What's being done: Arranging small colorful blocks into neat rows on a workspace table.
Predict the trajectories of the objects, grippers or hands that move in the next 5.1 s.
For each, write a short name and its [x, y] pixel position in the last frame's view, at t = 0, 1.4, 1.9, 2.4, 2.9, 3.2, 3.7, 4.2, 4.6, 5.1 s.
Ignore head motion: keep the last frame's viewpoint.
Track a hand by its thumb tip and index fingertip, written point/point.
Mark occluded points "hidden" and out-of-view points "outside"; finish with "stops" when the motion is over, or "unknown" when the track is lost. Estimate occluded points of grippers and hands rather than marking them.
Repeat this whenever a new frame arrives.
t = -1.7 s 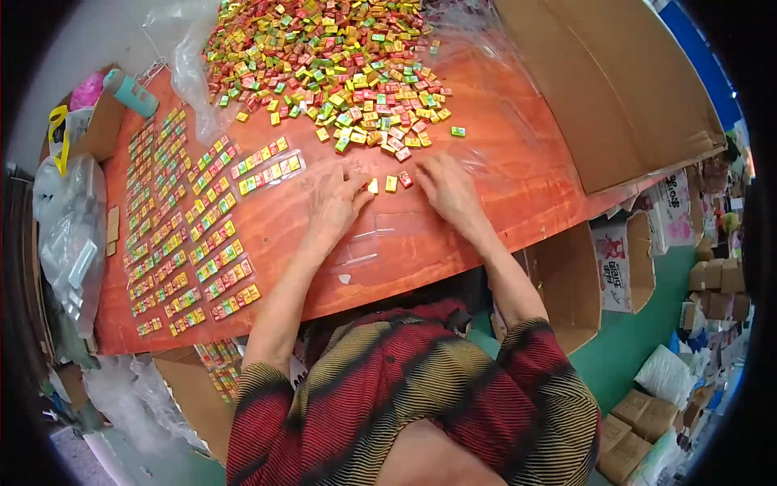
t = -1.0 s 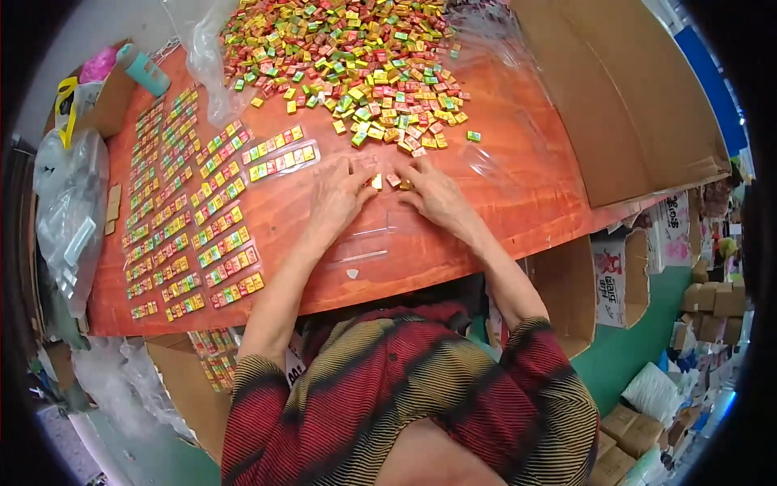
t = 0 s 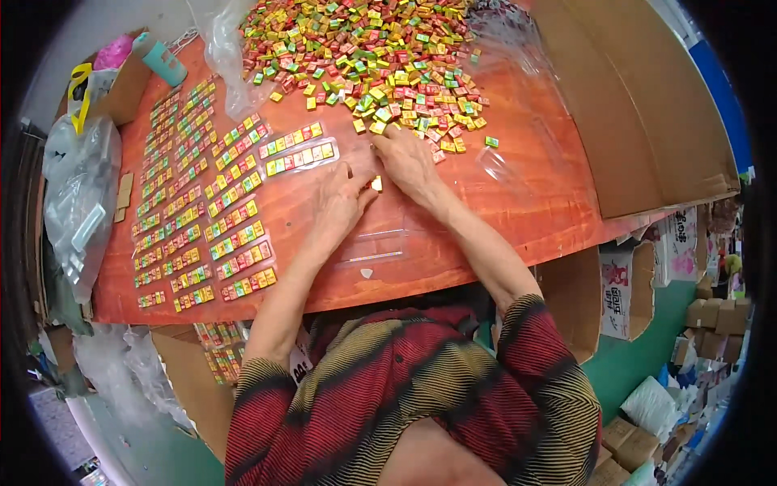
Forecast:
row of colorful blocks: [376, 183] [373, 187] [378, 185] [390, 183] [392, 183] [389, 186] [382, 182] stops
left hand: [376, 195]/[373, 178] [367, 199]/[364, 180] [370, 197]/[369, 177] [378, 197]/[375, 176] [376, 197]/[375, 178] [379, 196]/[379, 175] [376, 194]/[376, 169] [367, 195]/[369, 173] [379, 200]/[371, 173] [357, 207]/[354, 162]
right hand: [384, 152]/[383, 145] [387, 188]/[391, 176] [406, 199]/[402, 176] [414, 201]/[413, 170] [422, 191]/[424, 162] [402, 195]/[400, 175] [396, 192]/[395, 174] [400, 195]/[395, 174] [403, 197]/[397, 169] [428, 191]/[420, 161]

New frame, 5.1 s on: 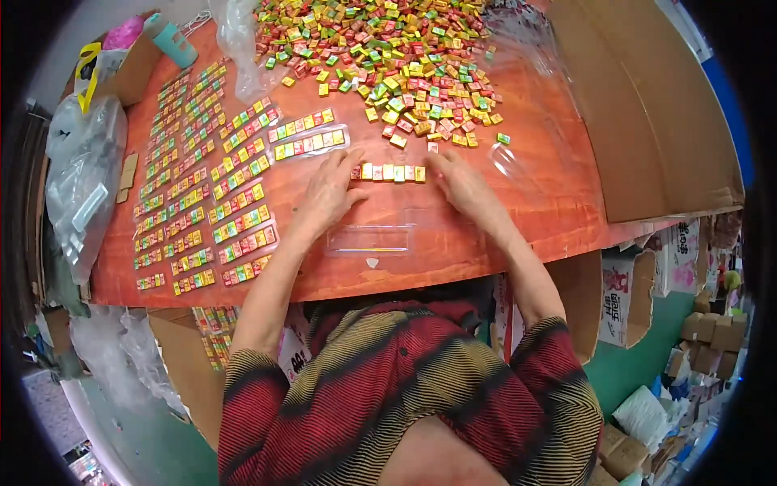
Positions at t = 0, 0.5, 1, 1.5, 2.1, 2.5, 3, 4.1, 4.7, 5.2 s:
clear plastic tray: [370, 238] [370, 238] [364, 238] [355, 231] [308, 171] [303, 176] stops
row of colorful blocks: [388, 173] [388, 171] [365, 240] [355, 232] [308, 171] [302, 176] stops
clear plastic tray: hidden hidden hidden hidden [429, 218] [388, 225] [396, 232] stops
left hand: [365, 196]/[365, 150] [384, 184]/[387, 162] [359, 262]/[350, 228] [364, 265]/[340, 223] [331, 199]/[307, 168] [403, 252]/[395, 213] [392, 159]/[391, 141] [371, 187]/[373, 167] [367, 186]/[367, 163] [384, 191]/[379, 158]
right hand: [437, 184]/[431, 154] [404, 180]/[398, 162] [401, 258]/[389, 231] [391, 260]/[380, 229] [427, 215]/[424, 190] [426, 175]/[421, 152] [408, 153]/[405, 139] [406, 179]/[406, 161] [420, 168]/[416, 144] [413, 180]/[409, 162]

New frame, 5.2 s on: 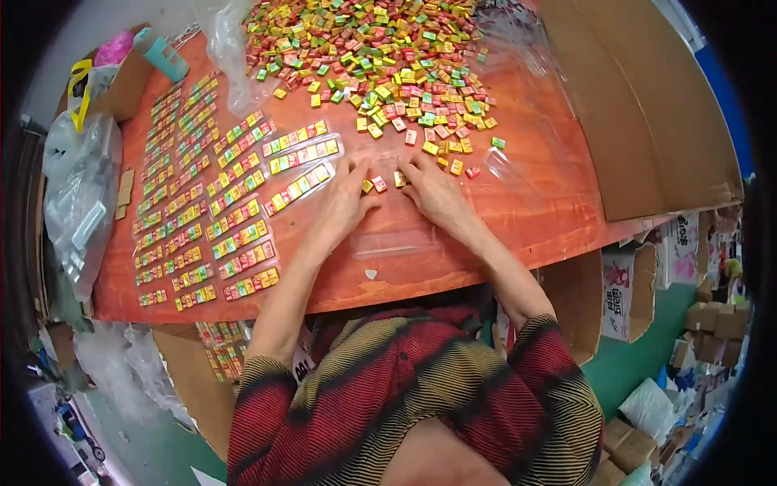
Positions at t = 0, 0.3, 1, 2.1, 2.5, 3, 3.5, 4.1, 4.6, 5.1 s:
row of colorful blocks: [380, 183] [389, 181] [420, 180] [421, 183] [416, 185] [413, 185] [410, 185] [413, 186] [404, 223] [384, 240]
left hand: [380, 200]/[373, 168] [389, 199]/[387, 166] [419, 193]/[418, 173] [411, 194]/[413, 175] [409, 199]/[413, 175] [399, 201]/[400, 178] [402, 198]/[402, 178] [401, 200]/[402, 179] [396, 234]/[395, 211] [382, 281]/[366, 241]
right hand: [408, 187]/[404, 170] [404, 187]/[401, 173] [436, 166]/[436, 154] [444, 197]/[437, 173] [430, 195]/[427, 176] [448, 174]/[448, 162] [410, 142]/[406, 136] [432, 200]/[429, 174] [424, 229]/[419, 210] [406, 283]/[421, 236]

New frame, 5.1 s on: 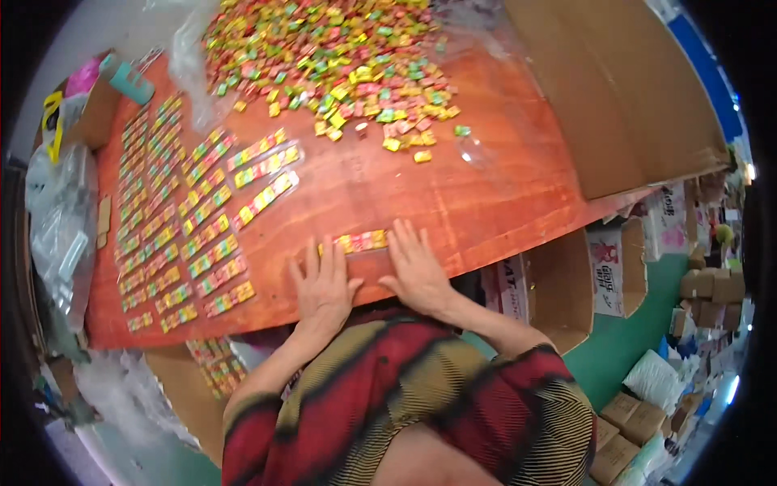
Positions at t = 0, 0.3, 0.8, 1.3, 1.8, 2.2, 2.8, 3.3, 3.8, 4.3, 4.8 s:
clear plastic tray: [358, 244] [357, 248] [359, 235] [361, 233] [356, 234] [352, 235] [353, 236] [349, 233] [299, 244] [284, 242] [284, 242]
row of colorful blocks: [358, 242] [357, 245] [356, 234] [360, 232] [355, 232] [351, 233] [351, 233] [347, 231] [299, 243] [283, 241] [283, 241]
clear plastic tray: [483, 168] [483, 168] [483, 168] [483, 168] [483, 168] [483, 168] [483, 168] [483, 168] [483, 168] [483, 173] [369, 242]
left hand: [360, 283]/[340, 245] [362, 283]/[338, 241] [368, 267]/[340, 224] [368, 266]/[335, 224] unknown
right hand: [385, 283]/[395, 234] [375, 291]/[387, 235] [389, 268]/[396, 216] [406, 238]/[404, 210] [419, 195]/[421, 165] [385, 245]/[379, 223] [390, 122]/[394, 112] [395, 120]/[397, 116] [391, 146]/[390, 132] [479, 194]/[486, 185] [401, 196]/[400, 178]

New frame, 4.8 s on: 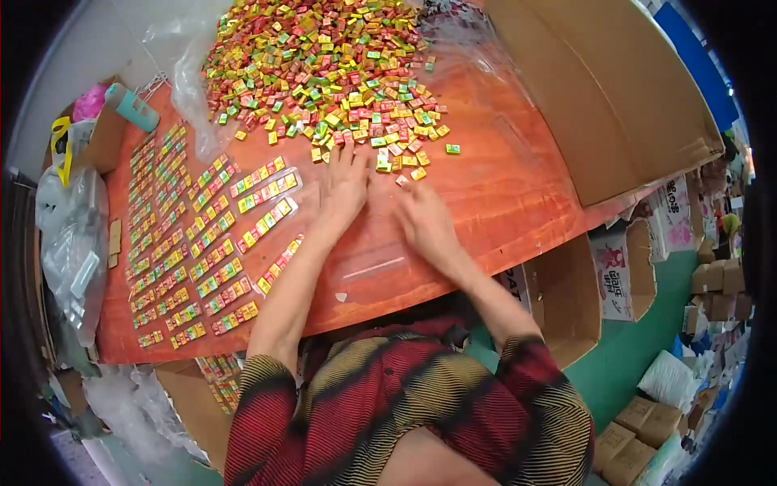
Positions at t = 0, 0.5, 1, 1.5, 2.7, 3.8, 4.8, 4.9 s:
row of colorful blocks: hidden hidden hidden hidden [386, 197] [369, 195] [395, 198] [397, 200]
left hand: [368, 171]/[368, 151] [375, 223]/[370, 200] [389, 223]/[382, 211] [376, 211]/[369, 200] [381, 210]/[382, 190] [370, 217]/[362, 189] [396, 210]/[396, 184] [398, 213]/[398, 188]
right hand: [395, 216]/[393, 199] [414, 194]/[407, 181] [403, 184]/[399, 173] [407, 180]/[404, 176] [417, 193]/[417, 180] [380, 206]/[380, 188] [409, 206]/[402, 184] [409, 208]/[401, 185]

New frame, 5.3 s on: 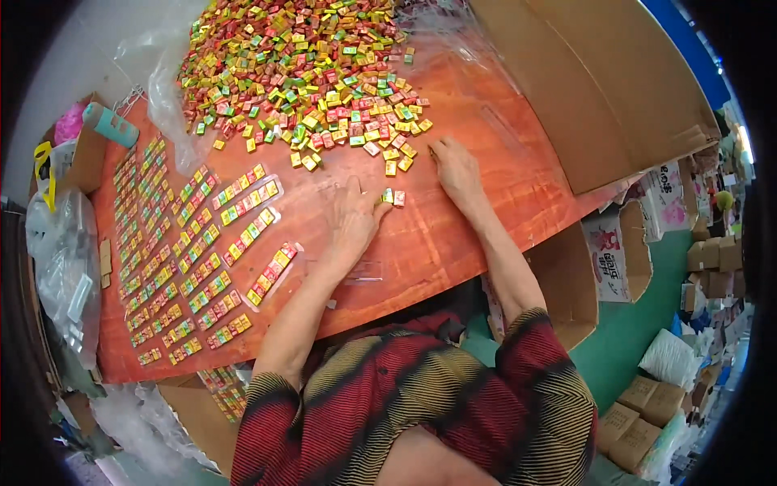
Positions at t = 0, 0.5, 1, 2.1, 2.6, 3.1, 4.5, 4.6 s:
row of colorful blocks: [388, 197] [388, 198] [387, 199] [380, 200] [381, 203] [377, 205] [383, 217] [382, 224]
small green block: [433, 149] [418, 205] [405, 202] [401, 205] [398, 202] [391, 202] [394, 216] [393, 223]
left hand: [389, 209]/[385, 191] [388, 209]/[385, 188] [385, 210]/[384, 190] [375, 213]/[377, 192] [371, 215]/[374, 195] [366, 221]/[363, 192] [371, 231]/[374, 211] [369, 238]/[370, 218]
right hand: [439, 156]/[435, 148] [419, 195]/[420, 186] [409, 169]/[414, 164] [402, 191]/[400, 175] [399, 219]/[398, 192] [409, 162]/[410, 146] [398, 226]/[394, 206] [396, 233]/[391, 215]

